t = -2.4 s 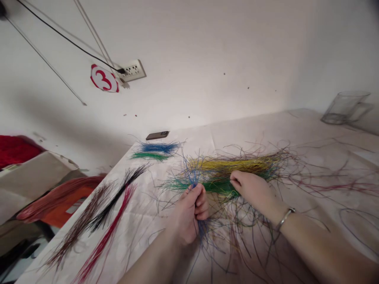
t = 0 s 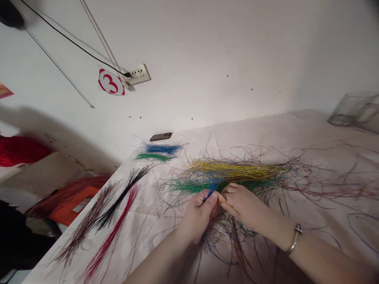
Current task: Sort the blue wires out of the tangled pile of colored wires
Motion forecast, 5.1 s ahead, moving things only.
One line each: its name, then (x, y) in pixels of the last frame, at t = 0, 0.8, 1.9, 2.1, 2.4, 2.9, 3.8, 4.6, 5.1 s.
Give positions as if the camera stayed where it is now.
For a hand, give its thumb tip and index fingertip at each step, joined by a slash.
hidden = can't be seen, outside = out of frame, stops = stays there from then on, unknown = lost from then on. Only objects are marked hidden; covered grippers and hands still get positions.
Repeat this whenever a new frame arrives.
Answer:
bunch of blue wires: (208, 201) (190, 198) (197, 201) stops
left hand: (218, 193)/(220, 206) (191, 177)/(196, 178) (200, 183)/(200, 195) (201, 184)/(201, 194) (201, 185)/(201, 195) (201, 184)/(201, 195) (203, 186)/(202, 196) stops
right hand: (219, 203)/(223, 208) (223, 193)/(225, 200) (237, 190)/(233, 181) (239, 188)/(239, 187) (238, 182)/(239, 185) (238, 188)/(232, 183) (240, 179)/(236, 179) (237, 181)/(239, 185) (231, 205)/(233, 209)

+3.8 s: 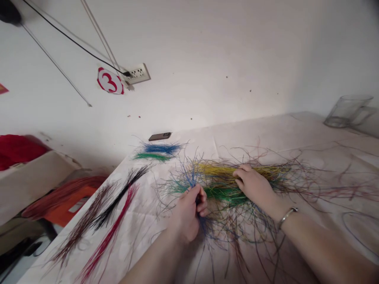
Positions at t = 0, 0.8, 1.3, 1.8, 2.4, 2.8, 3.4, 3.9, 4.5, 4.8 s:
left hand: (202, 185)/(202, 195) (203, 186)/(202, 195) (204, 186)/(203, 196) (204, 186)/(204, 196) (204, 186)/(205, 196) (208, 187)/(211, 191) (217, 194)/(217, 202) (197, 182)/(199, 191) (198, 183)/(201, 194) (199, 181)/(204, 191)
right hand: (239, 179)/(235, 179) (236, 181)/(238, 185) (230, 204)/(232, 208) (231, 189)/(226, 178) (231, 184)/(229, 188) (218, 211)/(220, 219) (239, 178)/(236, 183) (234, 183)/(227, 175) (236, 179)/(235, 182) (235, 179)/(233, 182)

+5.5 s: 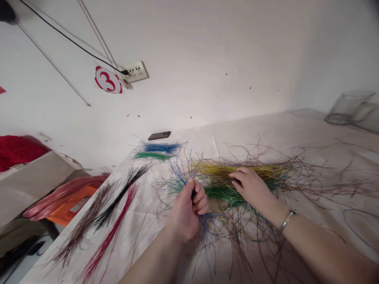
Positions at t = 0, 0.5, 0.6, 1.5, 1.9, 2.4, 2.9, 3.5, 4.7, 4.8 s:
bunch of blue wires: (194, 196) (194, 196) (193, 195) (185, 195) (186, 195) (190, 195) (196, 200) (196, 200) (193, 196) (193, 196)
left hand: (193, 178)/(197, 193) (193, 179)/(197, 192) (192, 179)/(196, 192) (184, 177)/(187, 188) (187, 178)/(190, 189) (192, 180)/(195, 190) (204, 185)/(210, 181) (203, 183)/(206, 183) (194, 180)/(197, 186) (195, 180)/(198, 185)
right hand: (235, 180)/(229, 178) (236, 175)/(233, 176) (237, 174)/(234, 173) (261, 159)/(256, 161) (255, 160)/(252, 164) (254, 166)/(250, 167) (238, 186)/(231, 185) (226, 196)/(222, 197) (251, 162)/(246, 163) (258, 158)/(252, 158)

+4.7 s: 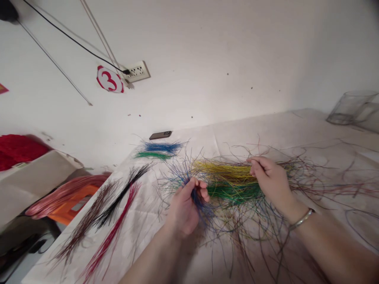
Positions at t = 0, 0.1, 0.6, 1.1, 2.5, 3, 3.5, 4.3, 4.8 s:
bunch of blue wires: (194, 195) (194, 195) (194, 196) (194, 198) (201, 201) (197, 199) stops
left hand: (196, 179)/(199, 185) (197, 179)/(200, 185) (202, 183)/(199, 181) (200, 181)/(200, 187) (212, 187)/(216, 191) (200, 181)/(206, 186) (201, 181)/(203, 185) (203, 184)/(204, 187) (202, 184)/(204, 188)
right hand: (253, 162)/(248, 163) (260, 158)/(253, 157) (258, 159)/(254, 157) (234, 176)/(228, 175) (221, 206)/(219, 209) (229, 215)/(234, 222) (235, 176)/(232, 180) (235, 173)/(235, 176) (231, 174)/(231, 178)

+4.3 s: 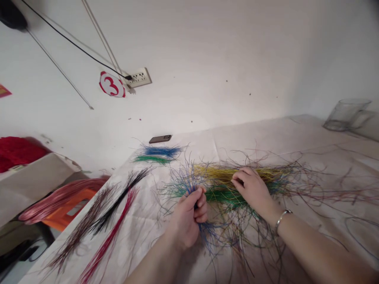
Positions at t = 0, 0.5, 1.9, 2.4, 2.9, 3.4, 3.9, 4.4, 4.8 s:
left hand: (202, 190)/(203, 193) (201, 190)/(203, 194) (202, 191)/(204, 193) (204, 190)/(204, 194) (208, 191)/(209, 190) (190, 182)/(193, 191) (195, 183)/(197, 194) (199, 186)/(199, 196) (203, 188)/(202, 195)
right hand: (234, 179)/(234, 181) (230, 180)/(231, 183) (232, 175)/(229, 175) (231, 178)/(229, 180) (218, 195)/(217, 198) (227, 183)/(224, 184) (232, 180)/(228, 176) (234, 174)/(234, 178) (229, 182)/(226, 184)

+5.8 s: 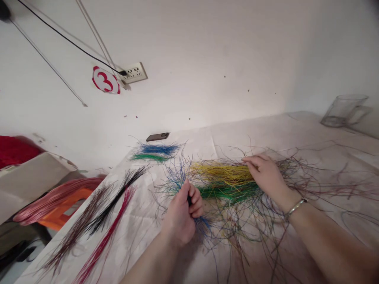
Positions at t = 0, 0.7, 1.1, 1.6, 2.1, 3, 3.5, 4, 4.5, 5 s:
bunch of blue wires: (189, 200) (191, 200) (191, 198) (191, 199) (184, 197) (179, 195) (180, 196) stops
tangled pile of colored wires: (238, 180) (239, 177) (241, 176) (248, 169) (261, 170) (262, 171) (248, 180) (250, 200) (251, 212) (251, 218)
left hand: (189, 180)/(191, 196) (192, 181)/(194, 195) (193, 181)/(195, 195) (193, 183)/(195, 195) (184, 179)/(185, 193) (179, 178)/(182, 190) (182, 180)/(183, 192) stops
right hand: (249, 162)/(243, 160) (241, 178)/(237, 165) (241, 169)/(242, 167) (250, 159)/(253, 164) (257, 164)/(257, 158) (252, 166)/(256, 161) (237, 188)/(233, 177) (238, 205)/(230, 204) (227, 221)/(222, 223) (226, 230)/(218, 229)

